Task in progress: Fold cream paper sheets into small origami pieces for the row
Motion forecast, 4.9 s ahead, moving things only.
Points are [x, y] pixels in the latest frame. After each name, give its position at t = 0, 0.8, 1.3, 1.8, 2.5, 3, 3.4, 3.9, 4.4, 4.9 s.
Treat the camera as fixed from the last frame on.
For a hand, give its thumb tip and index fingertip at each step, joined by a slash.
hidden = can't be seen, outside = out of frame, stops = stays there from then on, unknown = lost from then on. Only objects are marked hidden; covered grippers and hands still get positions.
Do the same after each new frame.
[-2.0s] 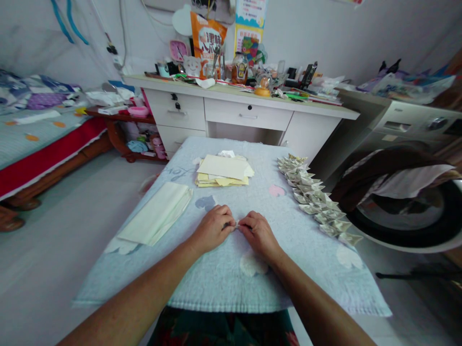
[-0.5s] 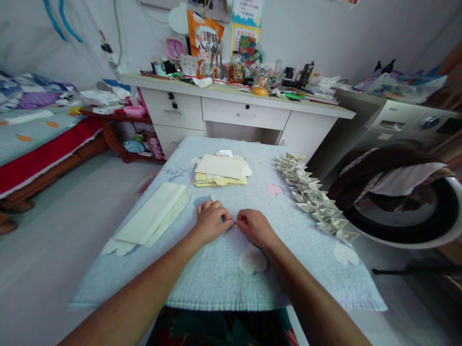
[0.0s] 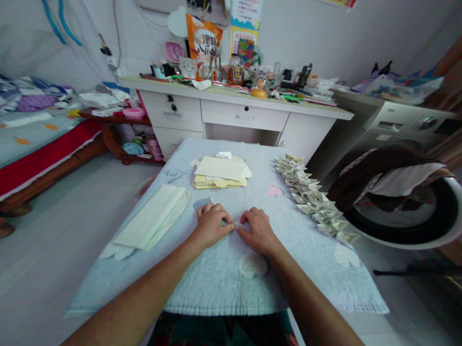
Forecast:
small folded cream origami piece: [238, 227] [238, 223] [235, 221] [235, 219] [233, 219] [234, 219] [235, 219] [234, 219] [235, 219] [235, 223]
left hand: [234, 226]/[231, 226] [231, 226]/[232, 223] [236, 225]/[237, 222] [234, 221]/[235, 221] [235, 224]/[236, 217] [233, 222]/[236, 219] [233, 220]/[236, 219] [234, 221]/[237, 220] [234, 222]/[229, 226] [235, 226]/[230, 231]

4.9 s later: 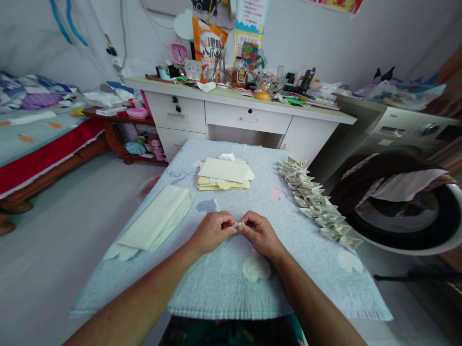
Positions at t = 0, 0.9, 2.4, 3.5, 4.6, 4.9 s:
small folded cream origami piece: [239, 225] [238, 222] [238, 224] [233, 216] stops
left hand: [239, 228]/[234, 233] [235, 224]/[234, 227] [236, 225]/[233, 228] [234, 215]/[234, 207] [237, 217]/[237, 214] [239, 223]/[238, 214]
right hand: [237, 226]/[240, 229] [238, 226]/[239, 225] [237, 225]/[240, 230] [242, 220]/[237, 210] [241, 225]/[241, 209] [238, 221]/[241, 216]

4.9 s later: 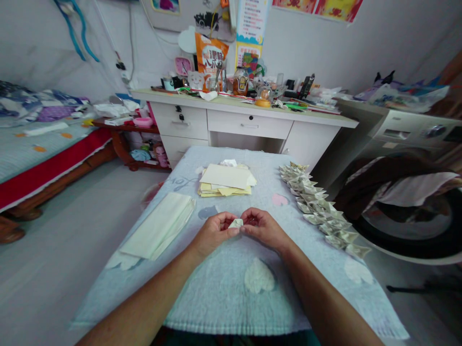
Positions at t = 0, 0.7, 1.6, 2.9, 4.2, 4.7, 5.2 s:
left hand: [240, 231]/[240, 222] [234, 225]/[235, 219] [239, 232]/[235, 215] [235, 223]/[233, 228] [237, 228]/[238, 225] [236, 226]/[234, 228] [237, 228]/[236, 233]
right hand: [240, 229]/[242, 223] [246, 225]/[246, 223] [244, 220]/[245, 225] [238, 226]/[240, 230] stops

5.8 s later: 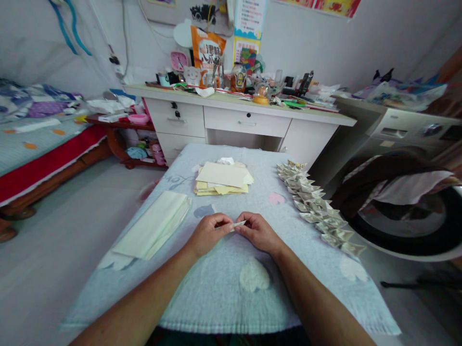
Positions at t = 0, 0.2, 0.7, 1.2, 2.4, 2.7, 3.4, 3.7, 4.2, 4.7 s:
left hand: [234, 225]/[233, 230] [231, 221]/[232, 227] [232, 222]/[233, 221] [233, 223]/[233, 220] [231, 225]/[230, 222] [231, 224]/[231, 219] [229, 225]/[230, 226] stops

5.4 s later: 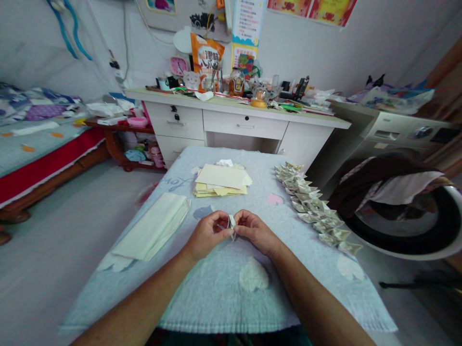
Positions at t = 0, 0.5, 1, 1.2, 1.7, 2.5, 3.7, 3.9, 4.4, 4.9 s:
small folded cream origami piece: [232, 226] [232, 229] [232, 229] [232, 229] [233, 230] [227, 220] [315, 197] [320, 197] [322, 202] hidden
left hand: [233, 230]/[232, 222] [236, 234]/[230, 229] [237, 238]/[230, 231] [237, 239]/[231, 232] [236, 238]/[233, 233] [229, 221]/[228, 216] [229, 225]/[228, 216] [230, 225]/[229, 217] [230, 225]/[229, 220] [227, 219]/[225, 217]
right hand: [235, 230]/[236, 226] [235, 232]/[235, 228] [236, 236]/[236, 229] [236, 237]/[236, 229] [236, 236]/[237, 229] [234, 237]/[236, 227] [316, 202]/[312, 203] [327, 198]/[322, 198] [326, 202]/[325, 202] [280, 199]/[279, 201]

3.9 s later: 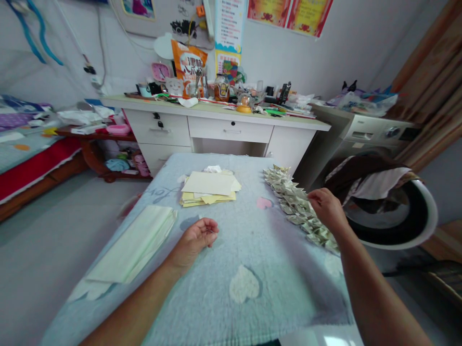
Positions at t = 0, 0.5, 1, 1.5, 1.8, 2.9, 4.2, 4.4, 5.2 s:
cream paper sheet with handwriting: [209, 183] [209, 183] [209, 183] [209, 183] [209, 183] [209, 182] [200, 200] [209, 216] [216, 222]
left hand: [218, 235]/[217, 227] [218, 235]/[217, 229] [214, 229]/[213, 226] [203, 221]/[202, 219] [203, 222]/[202, 221] [204, 222]/[203, 220] [204, 224]/[190, 206] [208, 228]/[199, 209] [199, 221]/[203, 211]
right hand: [311, 199]/[307, 200] [312, 203]/[310, 203] [267, 204]/[266, 206] [219, 194]/[217, 187] [221, 194]/[215, 187] [197, 196]/[200, 200] [214, 200]/[218, 203] [227, 219]/[228, 223] [235, 197]/[233, 196]

